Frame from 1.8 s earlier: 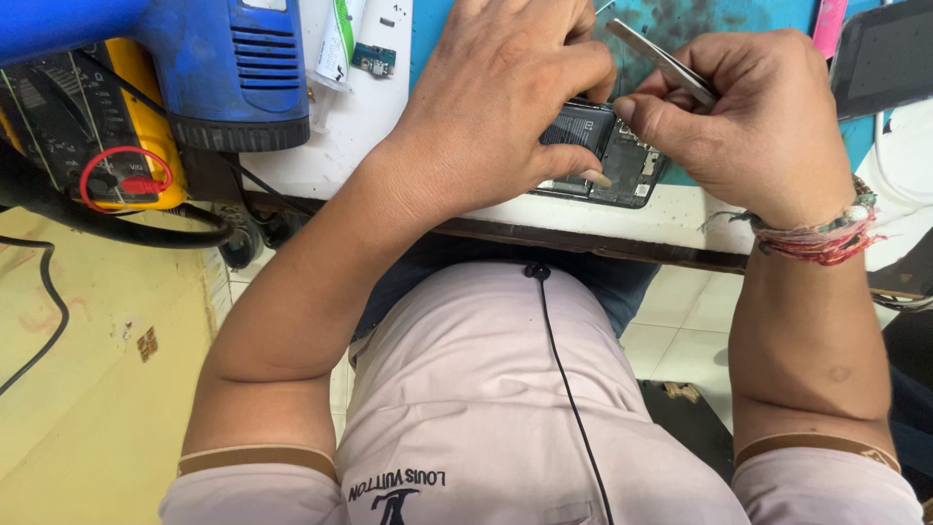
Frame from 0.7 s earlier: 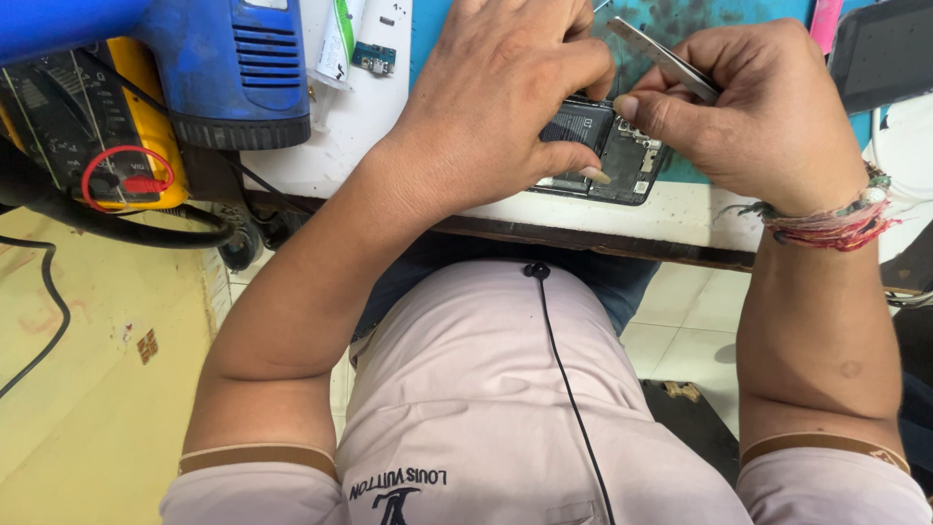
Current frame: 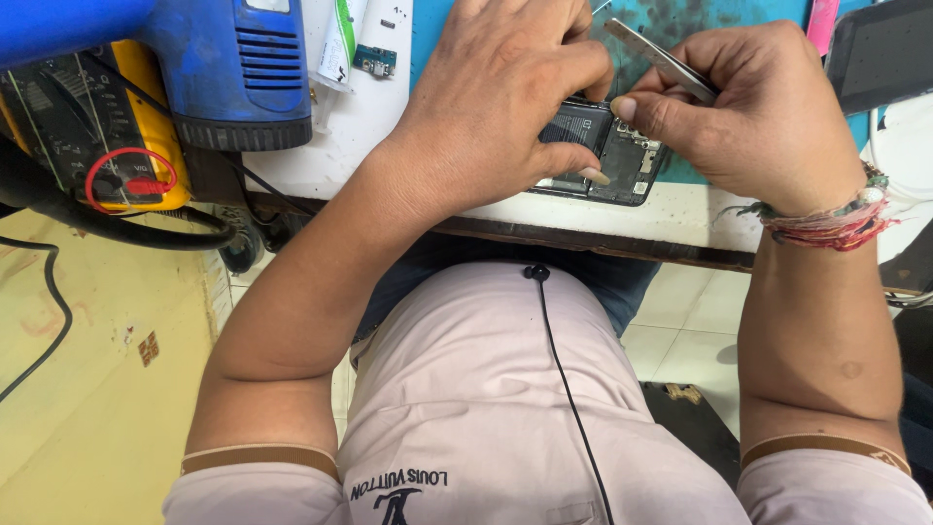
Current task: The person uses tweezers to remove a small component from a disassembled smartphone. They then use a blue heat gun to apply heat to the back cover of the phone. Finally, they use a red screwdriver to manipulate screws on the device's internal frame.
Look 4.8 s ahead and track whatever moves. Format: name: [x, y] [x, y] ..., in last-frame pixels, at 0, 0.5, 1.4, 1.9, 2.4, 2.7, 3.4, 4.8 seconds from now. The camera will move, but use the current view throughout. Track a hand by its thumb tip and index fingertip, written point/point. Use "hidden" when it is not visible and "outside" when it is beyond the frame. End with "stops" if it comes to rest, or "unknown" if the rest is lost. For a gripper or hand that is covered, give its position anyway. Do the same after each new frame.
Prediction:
right hand: [625, 110]/[649, 110] [620, 102]/[648, 99] [625, 107]/[656, 105] [627, 107]/[643, 107] [627, 106]/[649, 108] [626, 110]/[634, 97] [623, 110]/[635, 100] [632, 110]/[633, 92]

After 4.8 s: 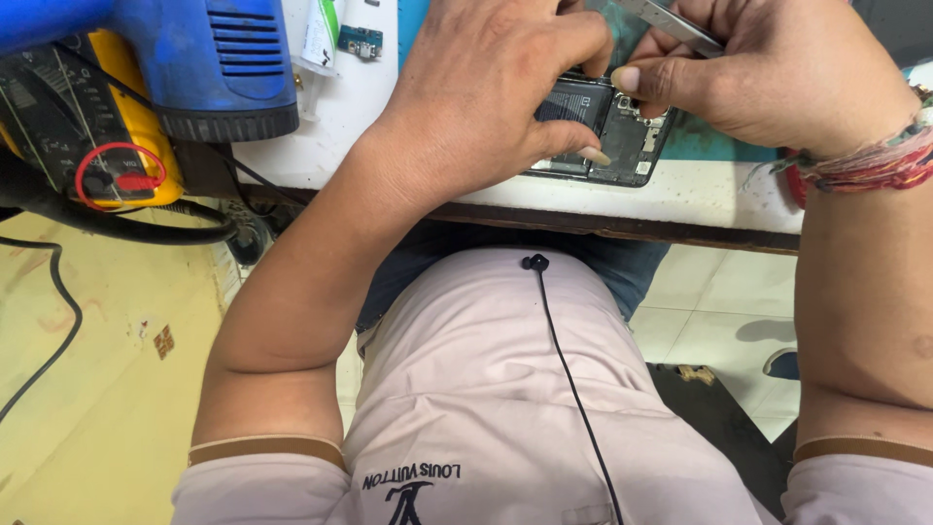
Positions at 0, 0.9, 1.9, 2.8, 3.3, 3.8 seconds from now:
metal tweezers: [676, 28] [671, 35] [726, 122] [689, 154] stops
black smartphone with open back: [576, 128] [574, 131] [574, 101] [578, 109] [578, 111] [580, 116]
left hand: [596, 149]/[576, 68] [600, 154]/[580, 70] [568, 177]/[588, 35] [574, 178]/[587, 55] [574, 178]/[587, 55] [568, 182]/[589, 59]
right hand: [626, 85]/[627, 67] [628, 91]/[635, 80] [670, 102]/[698, 61] [630, 118]/[643, 105] [633, 119]/[648, 108] [638, 117]/[649, 100]

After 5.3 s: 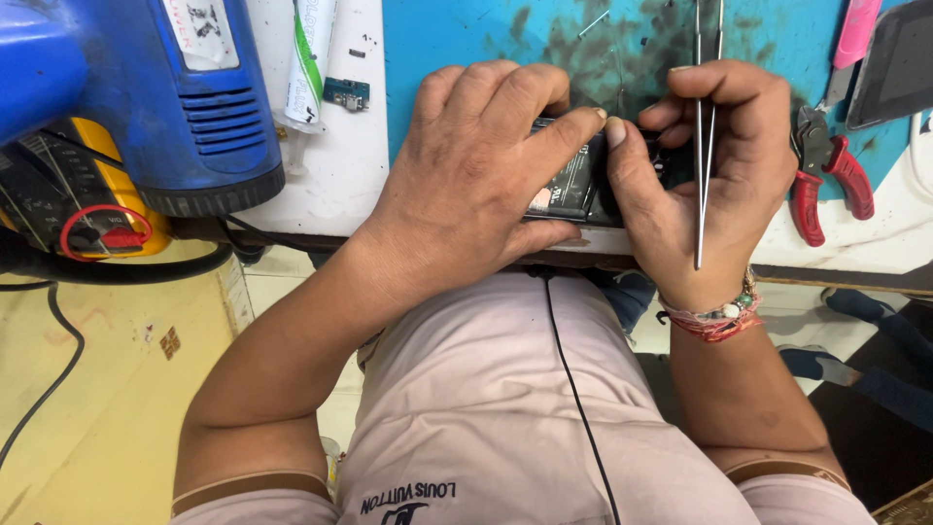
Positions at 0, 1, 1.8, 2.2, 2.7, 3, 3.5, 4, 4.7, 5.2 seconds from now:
metal tweezers: [706, 128] [719, 228] [703, 228] [700, 226] [699, 225] [700, 225] [717, 217] [724, 214] [788, 194] outside
black smartphone with open back: [577, 175] [579, 180] [582, 185] [580, 186] [580, 184] [579, 184] [580, 184] [581, 185] [579, 202] [588, 193]
left hand: [574, 230]/[593, 117] [576, 242]/[598, 118] [571, 232]/[598, 115] [569, 233]/[604, 118] [571, 235]/[600, 119] [569, 231]/[603, 119] [568, 231]/[603, 116] [568, 233]/[599, 125] [577, 247]/[602, 147] [582, 244]/[591, 131]
right hand: [621, 126]/[679, 91] [670, 184]/[691, 152] [643, 170]/[657, 160] [638, 171]/[652, 161] [638, 169]/[650, 158] [637, 170]/[651, 159] [649, 160]/[663, 154] [648, 159]/[657, 152] [742, 143]/[738, 130] [921, 43]/[902, 22]

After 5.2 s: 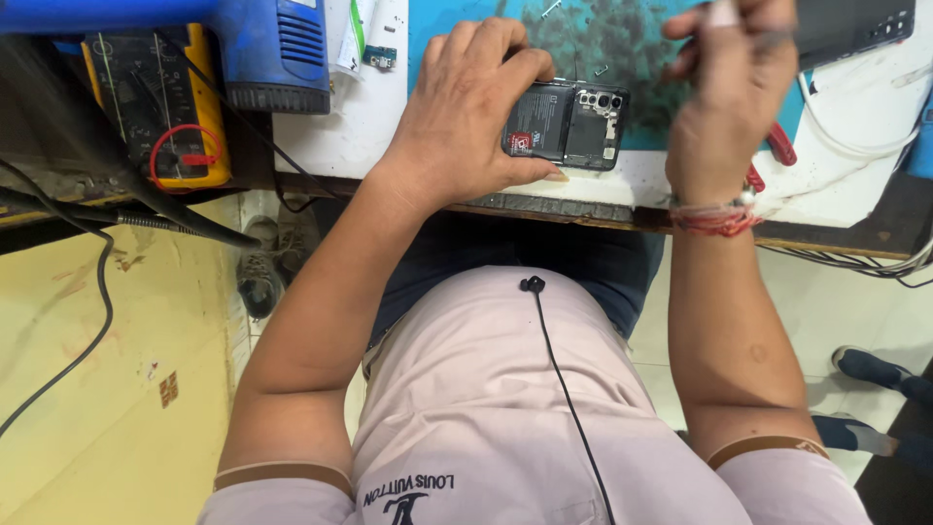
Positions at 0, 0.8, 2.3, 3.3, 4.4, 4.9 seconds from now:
metal tweezers: [758, 38] outside [698, 233] [605, 236] [624, 236] [611, 242]
left hand: [551, 177]/[544, 74] [531, 109]/[520, 46] [342, 93]/outside [353, 92]/outside [344, 93]/outside [338, 99]/outside
right hand: [720, 9]/[708, 2] outside [722, 222]/[666, 185] [554, 211]/[582, 199] [571, 215]/[603, 196] [558, 214]/[589, 206]

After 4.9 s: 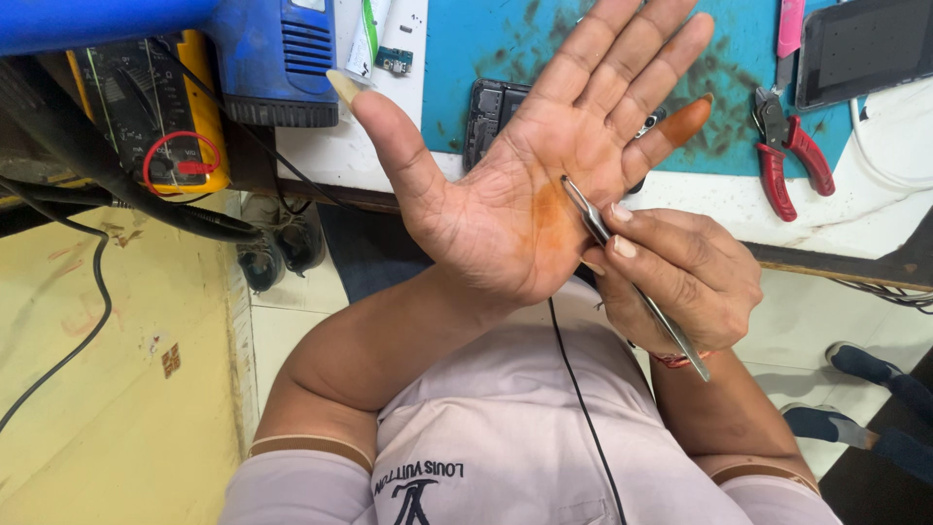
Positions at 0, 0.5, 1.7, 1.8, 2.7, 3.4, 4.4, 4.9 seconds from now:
metal tweezers: [636, 279] [680, 262] [694, 198] [695, 197] [693, 131] [695, 122] [624, 65] [613, 71]
tiny black phone component: [564, 178] [575, 178] [593, 166] [594, 166] hidden hidden hidden hidden
left hand: [340, 114]/outside [346, 115]/outside [349, 118]/outside [345, 116]/outside [562, 201]/[568, 77] [558, 198]/[561, 83] [561, 189]/[551, 95] [555, 193]/[554, 103]
right hand: [579, 241]/[614, 239] [625, 246]/[652, 215] [687, 192]/[669, 174] [687, 194]/[670, 176] [630, 121]/[642, 99] [626, 121]/[636, 102] [619, 90]/[627, 60] [602, 97]/[600, 68]

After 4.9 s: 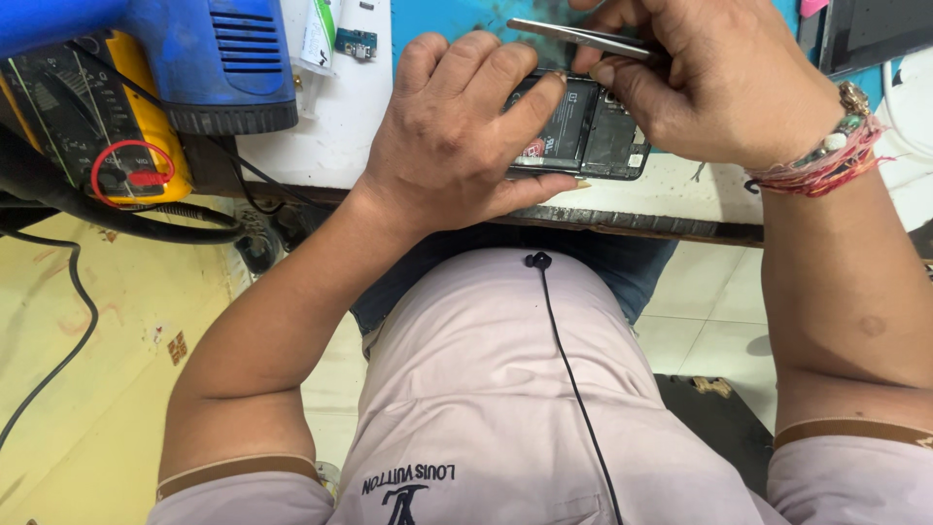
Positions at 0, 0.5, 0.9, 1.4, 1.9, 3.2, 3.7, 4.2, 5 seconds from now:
metal tweezers: [612, 42] [608, 43] [607, 50] [641, 32] [682, 12] outside outside outside outside
black smartphone with open back: [563, 125] [557, 125] [555, 129] [566, 125] [565, 126] [562, 120] [579, 45] [543, 109] [531, 106]
left hand: [550, 184]/[544, 84] [553, 183]/[546, 88] [555, 186]/[541, 93] [556, 186]/[540, 79] [559, 188]/[555, 88] [562, 184]/[576, 45] [533, 130]/outside [444, 96]/[586, 47] [440, 98]/[567, 60]
right hand: [600, 73]/[597, 39] [595, 77]/[586, 49] [591, 80]/[592, 45] [632, 64]/[610, 34] [638, 41]/[627, 25] [725, 14]/outside [729, 15]/outside [714, 29]/outside [716, 28]/outside

